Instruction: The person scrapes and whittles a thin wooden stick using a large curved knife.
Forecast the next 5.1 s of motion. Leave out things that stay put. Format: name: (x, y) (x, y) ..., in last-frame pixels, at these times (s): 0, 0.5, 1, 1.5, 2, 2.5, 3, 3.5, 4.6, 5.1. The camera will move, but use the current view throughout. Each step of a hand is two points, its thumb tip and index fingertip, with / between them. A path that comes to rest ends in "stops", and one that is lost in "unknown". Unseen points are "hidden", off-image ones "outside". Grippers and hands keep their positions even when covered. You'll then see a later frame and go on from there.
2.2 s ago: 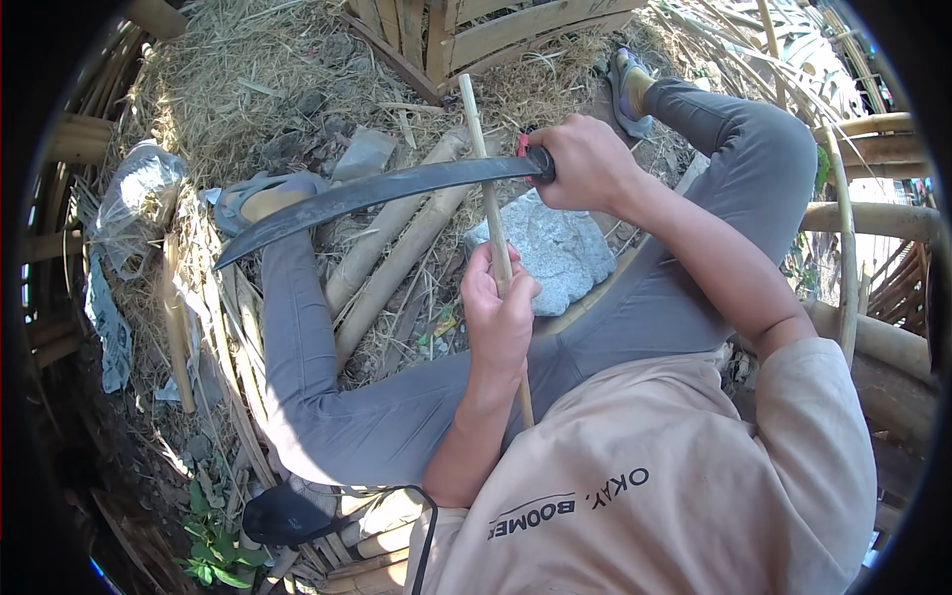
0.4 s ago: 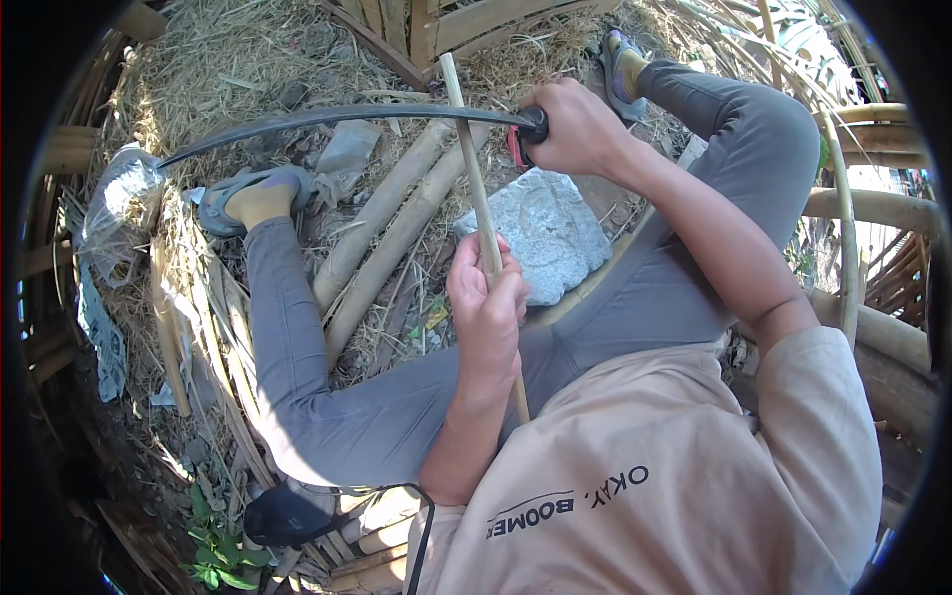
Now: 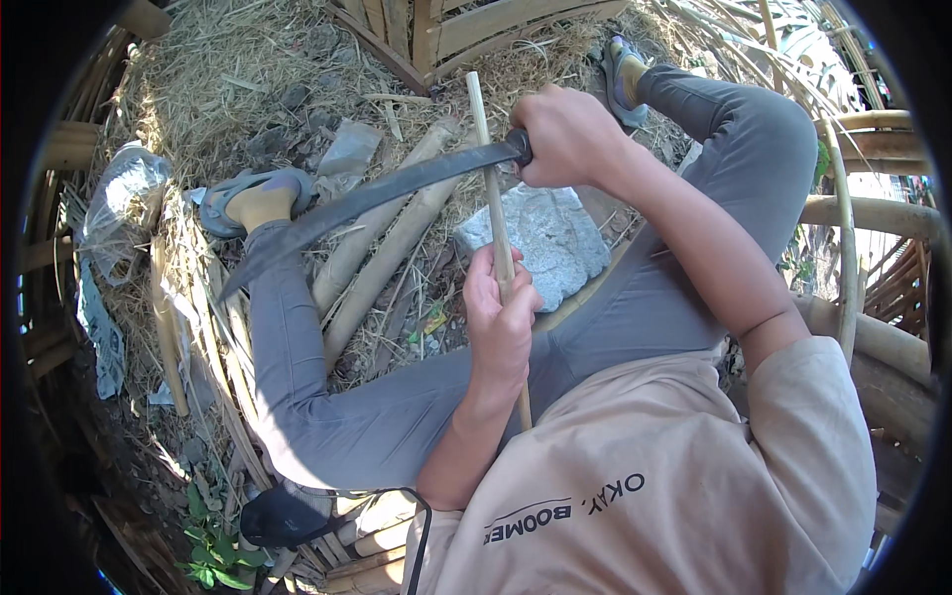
large curved knife: (384, 189) (385, 177) (389, 242) (392, 107) (372, 233) (402, 82) (353, 131) (376, 264) (381, 256) (383, 120)
thin wooden stick: (501, 245) (483, 251) (488, 257) (506, 254) (482, 255) (469, 244) (463, 243) (486, 242) (485, 247) (497, 244)
left hand: (532, 283)/(519, 253) (500, 264)/(496, 244) (512, 266)/(502, 247) (534, 273)/(520, 249) (511, 274)/(496, 249) (496, 282)/(489, 251) (477, 266)/(482, 250) (505, 284)/(502, 246) (509, 285)/(500, 244) (523, 277)/(508, 248)
right hand: (541, 162)/(543, 144) (520, 191)/(538, 177) (535, 225)/(534, 210) (527, 154)/(533, 149) (532, 205)/(521, 187) (545, 145)/(542, 124) (530, 173)/(529, 165) (543, 211)/(530, 192) (539, 207)/(526, 189) (544, 149)/(539, 132)

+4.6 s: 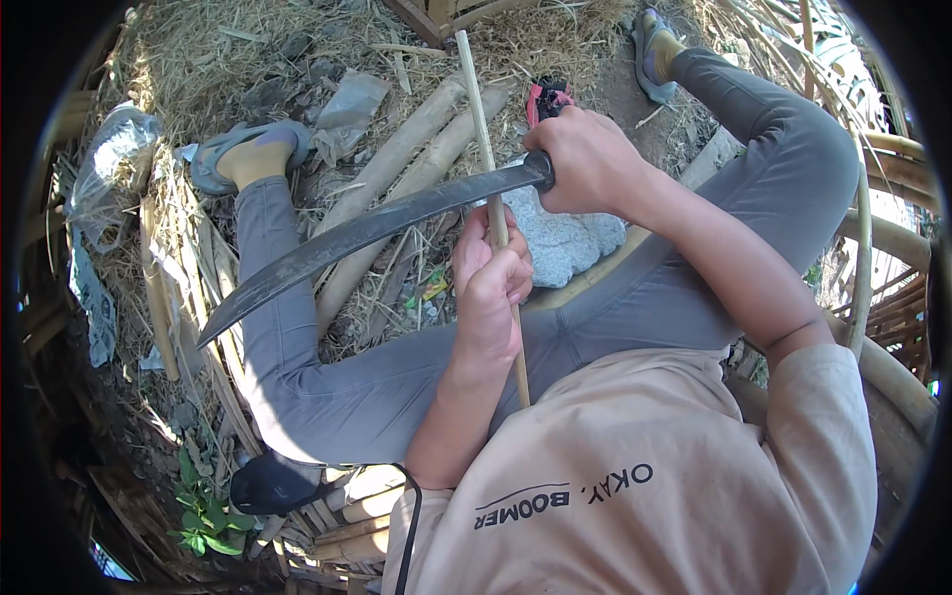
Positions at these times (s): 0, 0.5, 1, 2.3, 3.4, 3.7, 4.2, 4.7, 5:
large curved knife: (379, 222) (389, 72) (383, 218) (440, 3) (444, 11) outside (374, 190) (354, 92) (343, 140)
thin wooden stick: (497, 220) (512, 219) (502, 228) (492, 216) (483, 226) (492, 225) (492, 213) (488, 186) (463, 204)
left hand: (520, 266)/(514, 218) (538, 259)/(524, 224) (536, 259)/(523, 228) (520, 262)/(506, 224) (520, 255)/(506, 223) (518, 234)/(508, 215) (508, 217)/(515, 210) (484, 200)/(513, 194) (444, 200)/(479, 199)
right hand: (558, 179)/(545, 159) (569, 117)/(564, 98) (554, 176)/(546, 160) (595, 102)/(588, 87) (590, 83)/(593, 70) (572, 95)/(590, 92) (536, 183)/(548, 168) (544, 154)/(559, 139) (540, 163)/(563, 149)

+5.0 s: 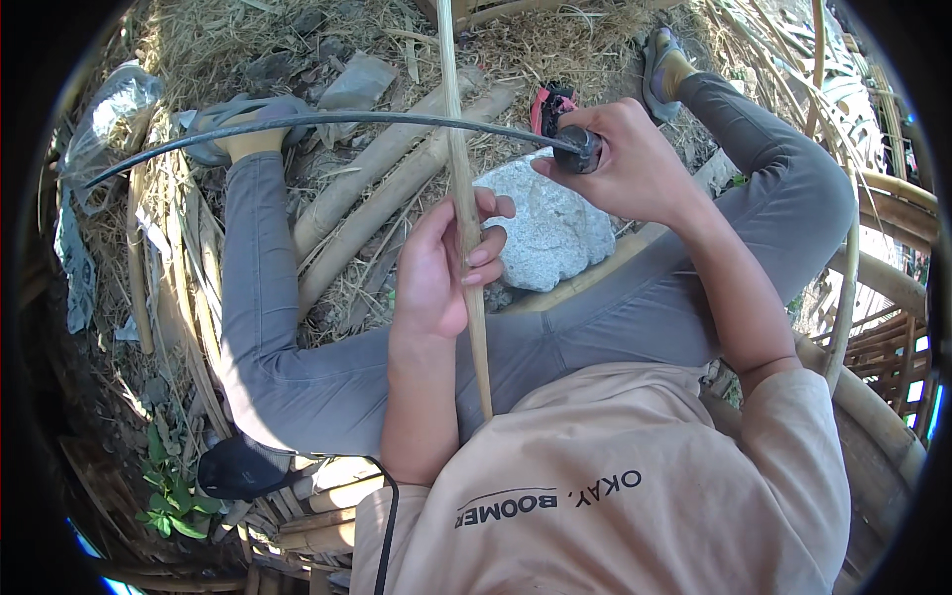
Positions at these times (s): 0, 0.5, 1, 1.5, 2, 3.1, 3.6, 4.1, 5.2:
large curved knife: (350, 118) (352, 133) (352, 136) (364, 191) (355, 230) (371, 36) (413, 10) (367, 214) (369, 180)
thin wooden stick: (464, 196) (491, 203) (495, 205) (480, 203) (481, 231) (503, 200) (494, 201) (497, 207) (493, 200)
left hand: (444, 190)/(480, 193) (476, 194)/(508, 217) (476, 193)/(511, 219) (463, 199)/(496, 216) (470, 201)/(502, 219) (493, 207)/(526, 233) (485, 218)/(519, 242) (496, 216)/(521, 234) (497, 223)/(519, 243)
right hand: (545, 164)/(569, 152) (540, 176)/(567, 165) (547, 174)/(571, 162) (542, 197)/(560, 187) (552, 206)/(545, 182) (555, 133)/(562, 123) (573, 95)/(580, 73) (559, 173)/(549, 150) (557, 134)/(553, 120)

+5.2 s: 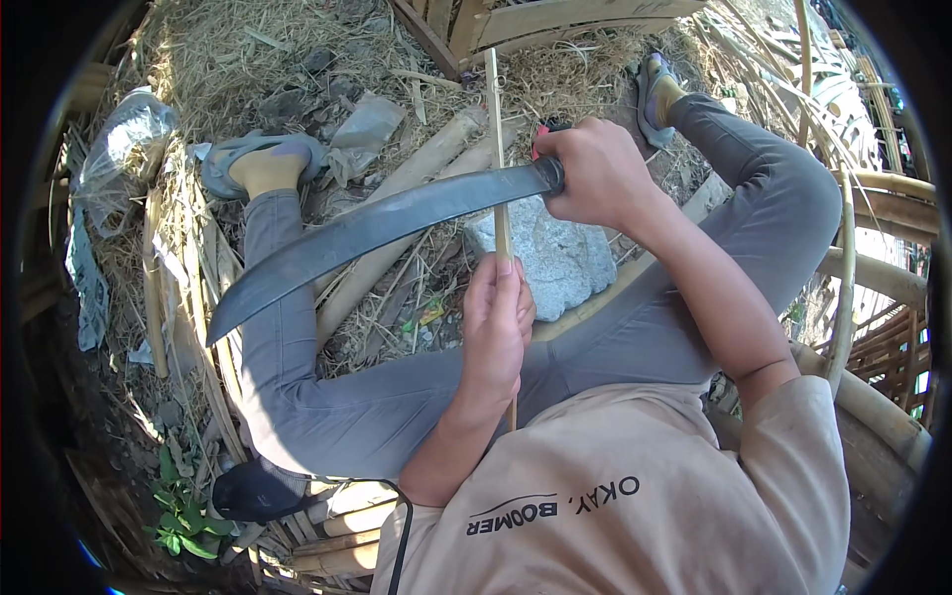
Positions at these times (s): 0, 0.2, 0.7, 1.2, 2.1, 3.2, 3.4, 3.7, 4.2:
large curved knife: (387, 219) (449, 15) outside (375, 212) (383, 233) (383, 145) (395, 111) (385, 227) (402, 56)
thin wooden stick: (503, 238) (506, 232) (485, 228) (474, 235) (479, 240) (491, 237) (499, 233) (488, 240) (493, 226)
left hand: (507, 259)/(527, 277) (519, 260)/(544, 285) (459, 242)/(502, 265) (458, 236)/(489, 252) (477, 243)/(501, 255) (499, 258)/(519, 281) (503, 255)/(523, 277) (494, 253)/(514, 276) (498, 262)/(521, 287)
right hand: (559, 173)/(554, 158) (589, 110)/(596, 102) (588, 118)/(614, 126) (524, 221)/(545, 208) (549, 224)/(543, 197) (558, 166)/(557, 151) (576, 149)/(567, 130) (564, 199)/(554, 174) (582, 150)/(580, 134)

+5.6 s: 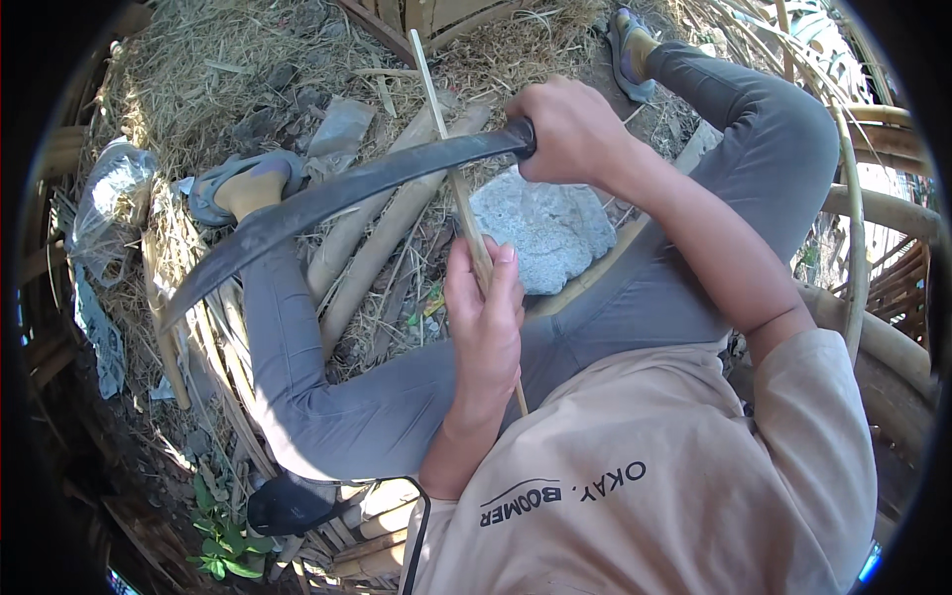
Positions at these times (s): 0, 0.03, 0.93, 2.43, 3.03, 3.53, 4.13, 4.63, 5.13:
large curved knife: (350, 184) (354, 149) (363, 241) (349, 195) outside outside (359, 271) (371, 272) (377, 2)
thin wooden stick: (470, 226) (475, 226) (479, 225) (485, 221) (561, 214) (464, 220) (474, 231) (474, 229) (498, 216)
left hand: (506, 240)/(505, 249) (507, 240)/(506, 249) (517, 248)/(508, 258) (499, 233)/(510, 244) (541, 254)/(572, 267) (460, 243)/(493, 251) (482, 253)/(497, 249) (480, 248)/(496, 252) (505, 255)/(521, 261)
right hand: (530, 148)/(521, 125) (536, 133)/(529, 110) (539, 170)/(529, 143) (540, 181)/(530, 164) (567, 77)/(571, 71) (519, 108)/(550, 115) (533, 189)/(532, 168) (536, 181)/(526, 156) (564, 75)/(563, 65)

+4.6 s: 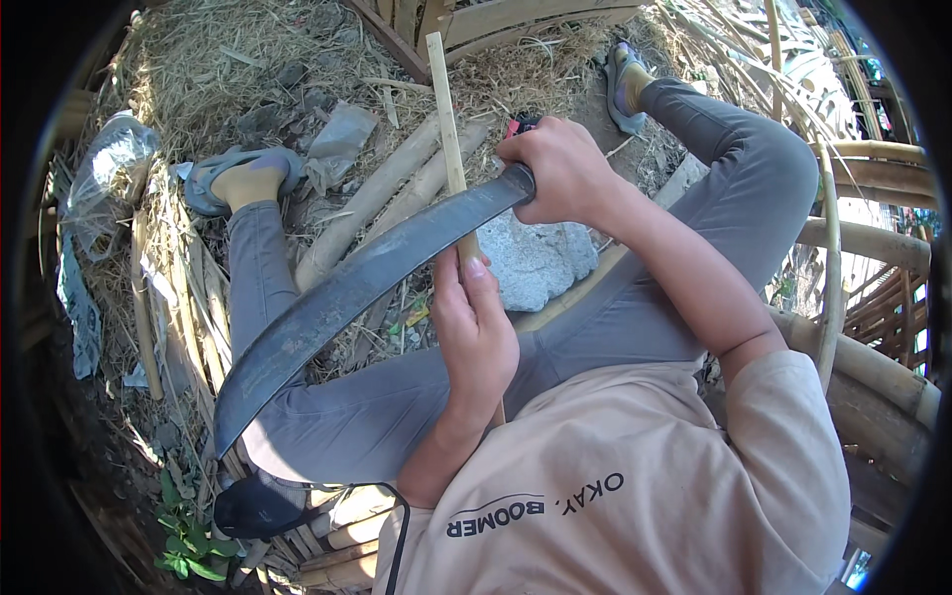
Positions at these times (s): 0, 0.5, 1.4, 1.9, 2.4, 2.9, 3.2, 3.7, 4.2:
large curved knife: (361, 274) (399, 12) outside (358, 117) (363, 252) (526, 11) (360, 179) (346, 250) (361, 248)
thin wooden stick: (467, 238) (492, 227) (484, 219) (451, 229) (452, 239) (468, 226) (455, 229) stops
left hand: (472, 256)/(486, 262) (496, 263)/(510, 271) (490, 267)/(508, 276) (454, 243)/(475, 244) (454, 234)/(473, 240) (475, 238)/(494, 244) (461, 237)/(481, 243) (477, 259)/(474, 245) (470, 255)/(469, 242)
right hand: (528, 198)/(520, 174) (563, 100)/(562, 91) (579, 76)/(584, 63) (525, 139)/(550, 135) (524, 208)/(519, 191) (572, 94)/(589, 91) (516, 179)/(533, 167) (527, 202)/(514, 175) (525, 188)/(521, 166)

